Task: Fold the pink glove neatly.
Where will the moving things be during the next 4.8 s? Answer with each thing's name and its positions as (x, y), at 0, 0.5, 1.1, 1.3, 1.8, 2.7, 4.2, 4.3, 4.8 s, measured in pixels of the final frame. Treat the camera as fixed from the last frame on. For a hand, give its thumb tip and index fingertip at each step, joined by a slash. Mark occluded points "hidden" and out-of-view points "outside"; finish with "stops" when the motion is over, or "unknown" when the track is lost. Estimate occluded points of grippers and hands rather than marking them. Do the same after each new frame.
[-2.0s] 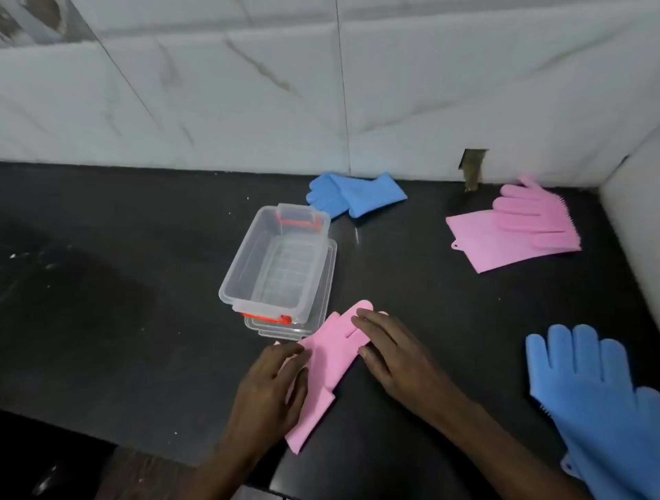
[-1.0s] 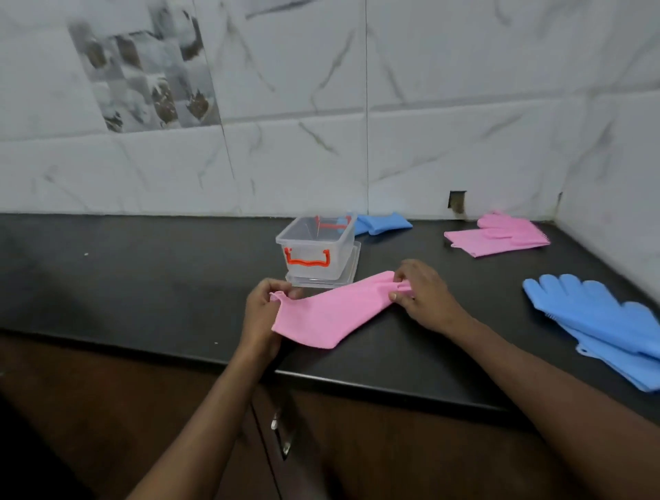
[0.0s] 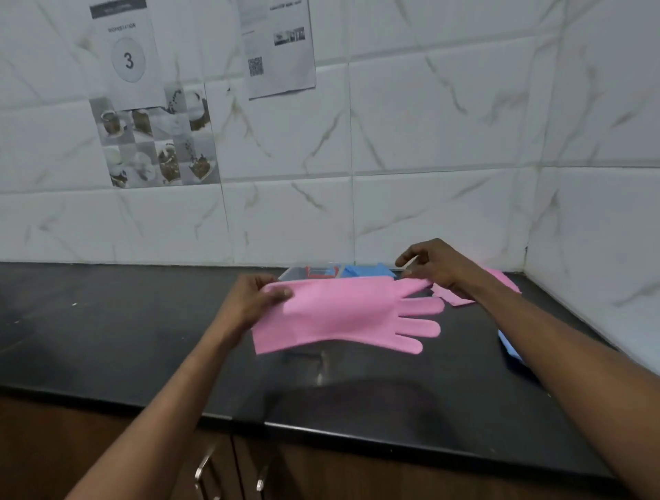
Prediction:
pink rubber glove: (345, 309) (390, 315) (399, 375) (403, 378) (408, 378) (404, 329) (389, 374) stops
left hand: (289, 293)/(284, 302) (320, 283)/(324, 279) (302, 391)/(329, 386) (303, 394)/(327, 386) (423, 368)/(403, 339) (355, 299)/(362, 287) (376, 375)/(371, 340) (373, 370)/(374, 344) (372, 369)/(374, 345)
right hand: (407, 275)/(401, 270) (443, 292)/(442, 288) (501, 393)/(469, 386) (504, 394)/(477, 392) (492, 381)/(478, 351) (474, 358)/(474, 345) (419, 368)/(417, 351) (446, 332)/(443, 324) (448, 294)/(449, 291)

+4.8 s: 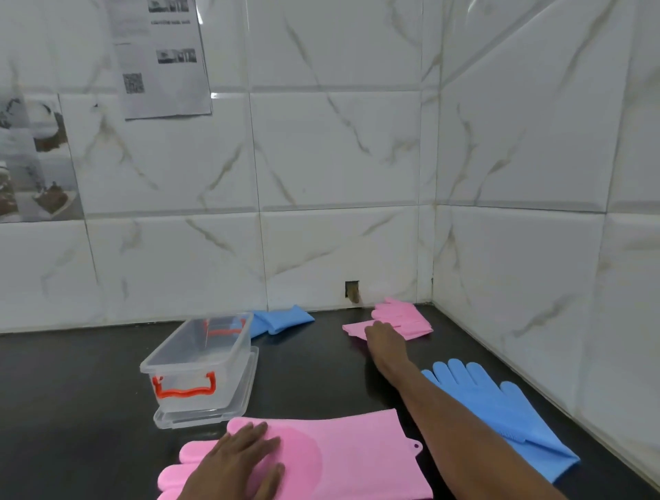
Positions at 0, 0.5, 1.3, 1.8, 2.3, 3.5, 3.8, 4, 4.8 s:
pink rubber glove: (397, 321) (376, 342) (380, 309) (356, 390) (369, 372) (300, 406) (314, 447) (310, 463) (298, 455)
left hand: (287, 460)/(289, 422) (286, 461)/(287, 425) (274, 442)/(274, 407) (321, 312)/(354, 323) (366, 346)/(368, 327) (173, 389)/(265, 347) (210, 392)/(241, 393) (235, 441)/(225, 436) (203, 432)/(199, 438)
right hand: (368, 337)/(369, 333) (392, 343)/(404, 337) (384, 244)/(377, 253) (361, 303)/(339, 321) (374, 280)/(373, 280) (396, 368)/(385, 374) (384, 400)/(391, 377) (385, 432)/(400, 423) (381, 421)/(390, 390)

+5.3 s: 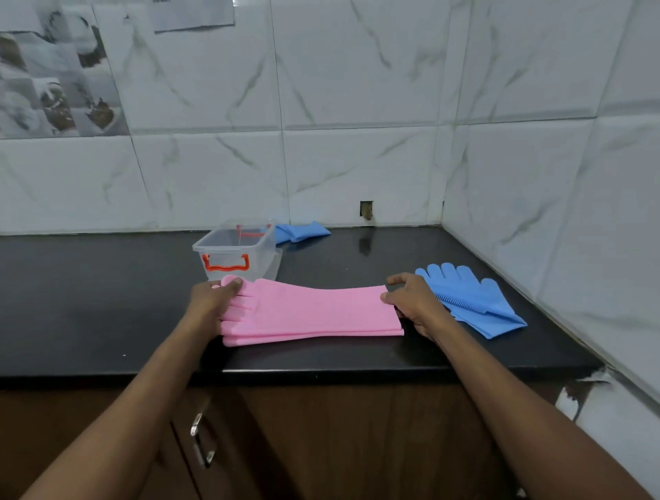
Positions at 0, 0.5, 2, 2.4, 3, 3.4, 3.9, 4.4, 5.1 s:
pink rubber glove: (311, 334) (311, 334) (316, 319) (308, 321) (316, 317) (299, 314) (261, 315) (281, 309) (276, 316)
pink rubber glove: (311, 310) (313, 309) (316, 311) (311, 312) (318, 307) (302, 304) (262, 303) (282, 299) (277, 307)
left hand: (241, 279)/(237, 287) (269, 285)/(257, 268) (336, 299)/(353, 294) (321, 291)/(328, 288) (325, 314)/(334, 306) (289, 269)/(305, 274) (289, 275)/(285, 280) (273, 277)/(278, 270) (269, 291)/(259, 259)
right hand: (383, 298)/(389, 282) (410, 286)/(412, 285) (371, 287)/(366, 285) (323, 312)/(339, 311) (354, 298)/(372, 302) (344, 296)/(354, 277) (289, 305)/(285, 285) (272, 352)/(269, 306) (287, 296)/(303, 302)

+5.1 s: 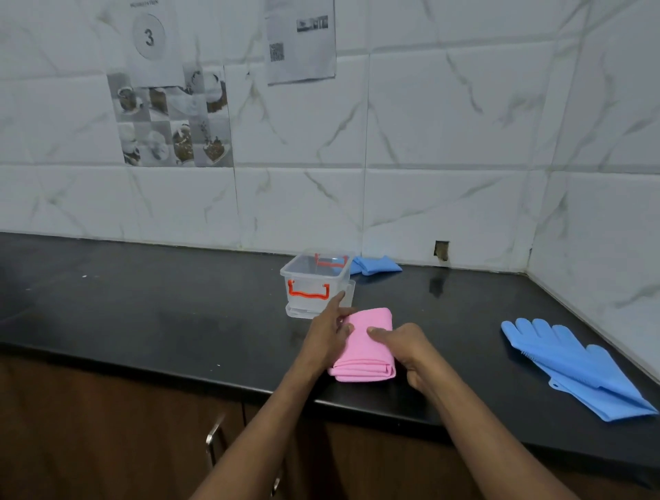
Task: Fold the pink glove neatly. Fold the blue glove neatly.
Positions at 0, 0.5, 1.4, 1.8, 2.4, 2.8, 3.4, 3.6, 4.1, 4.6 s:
pink rubber glove: (363, 353) (336, 343) (323, 348) (318, 345) stops
pink rubber glove: (365, 343) (338, 333) (325, 343) (324, 337) stops
blue rubber glove: (580, 367) (580, 367) (580, 367) (570, 365) (516, 295) (432, 289) (449, 295) (439, 284) (488, 261) (482, 256)
left hand: (349, 323)/(341, 290) (257, 299)/(263, 283) (339, 337)/(341, 315) (379, 345)/(386, 331) (421, 376)/(421, 347) (377, 249)/(431, 256) (383, 245)/(411, 261) (368, 248)/(418, 246) (367, 273)/(421, 289) (435, 329)/(433, 331)
right hand: (368, 332)/(381, 340) (341, 336)/(345, 326) (443, 353)/(438, 341) (591, 350)/(613, 361) (545, 230)/(527, 233) (411, 292)/(411, 258) (487, 300)/(481, 285) (484, 301)/(480, 273) (563, 197)/(550, 182) (536, 152)/(541, 154)

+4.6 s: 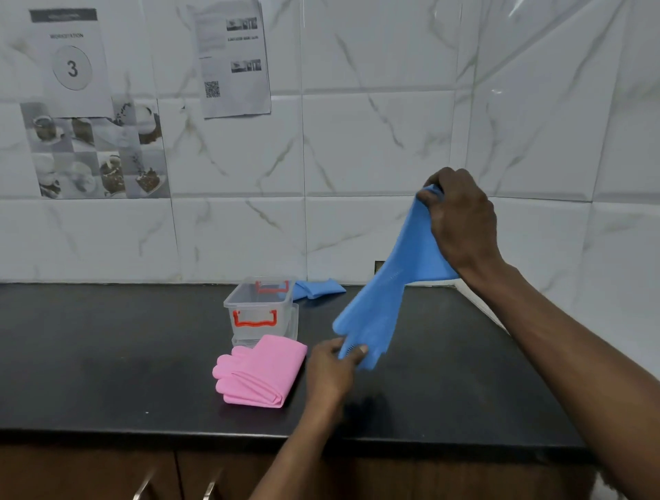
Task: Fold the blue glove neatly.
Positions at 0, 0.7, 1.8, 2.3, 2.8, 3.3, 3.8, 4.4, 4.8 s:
blue rubber glove: (397, 276) (395, 371) (396, 370) (398, 380) stops
blue rubber glove: (317, 289) (317, 289) (317, 289) (317, 289) (317, 286) (367, 275) (398, 273) (386, 312) (374, 308)
left hand: (365, 347)/(364, 349) (320, 353)/(321, 348) (378, 361)/(371, 351) (382, 370)/(381, 347) (377, 368)/(383, 345) (377, 362)/(378, 345) (340, 291)/(396, 306) (343, 286)/(374, 278) (350, 288)/(359, 274)
right hand: (427, 186)/(432, 188) (462, 359)/(476, 352) (478, 342)/(476, 335) (344, 304)/(339, 297) (332, 300)/(326, 292) (367, 246)/(362, 224) (406, 241)/(402, 235) (431, 348)/(409, 308) (471, 305)/(453, 318)

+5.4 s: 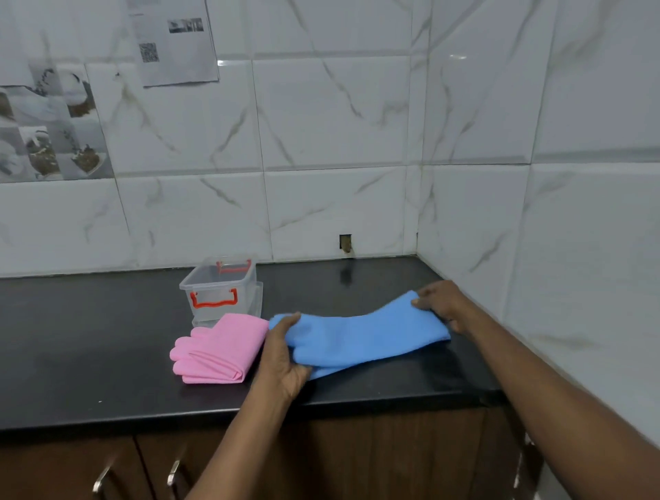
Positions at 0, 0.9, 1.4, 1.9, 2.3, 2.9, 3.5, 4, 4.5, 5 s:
blue rubber glove: (345, 366) (345, 366) (345, 366) (345, 366) (360, 343) (353, 322) (361, 339) (352, 339) (337, 339) (330, 336)
blue rubber glove: (363, 335) (362, 332) (359, 334) (361, 329) (360, 331) (353, 313) (361, 330) (352, 330) (339, 332) (335, 327)
left hand: (305, 314)/(312, 315) (295, 316)/(292, 317) (288, 322)/(278, 320) (342, 358)/(352, 339) (332, 365)/(354, 330) (317, 345)/(337, 306) (319, 355)/(342, 335) (415, 367)/(395, 344) (351, 299)/(360, 315) (350, 323)/(347, 323)
right hand: (413, 306)/(415, 308) (418, 304)/(425, 311) (417, 312)/(421, 316) (447, 309)/(458, 321) (414, 324)/(429, 327) (409, 289)/(414, 287) (426, 318)/(439, 328) (414, 337)/(432, 335) (370, 300)/(376, 297) (336, 339)/(342, 337)

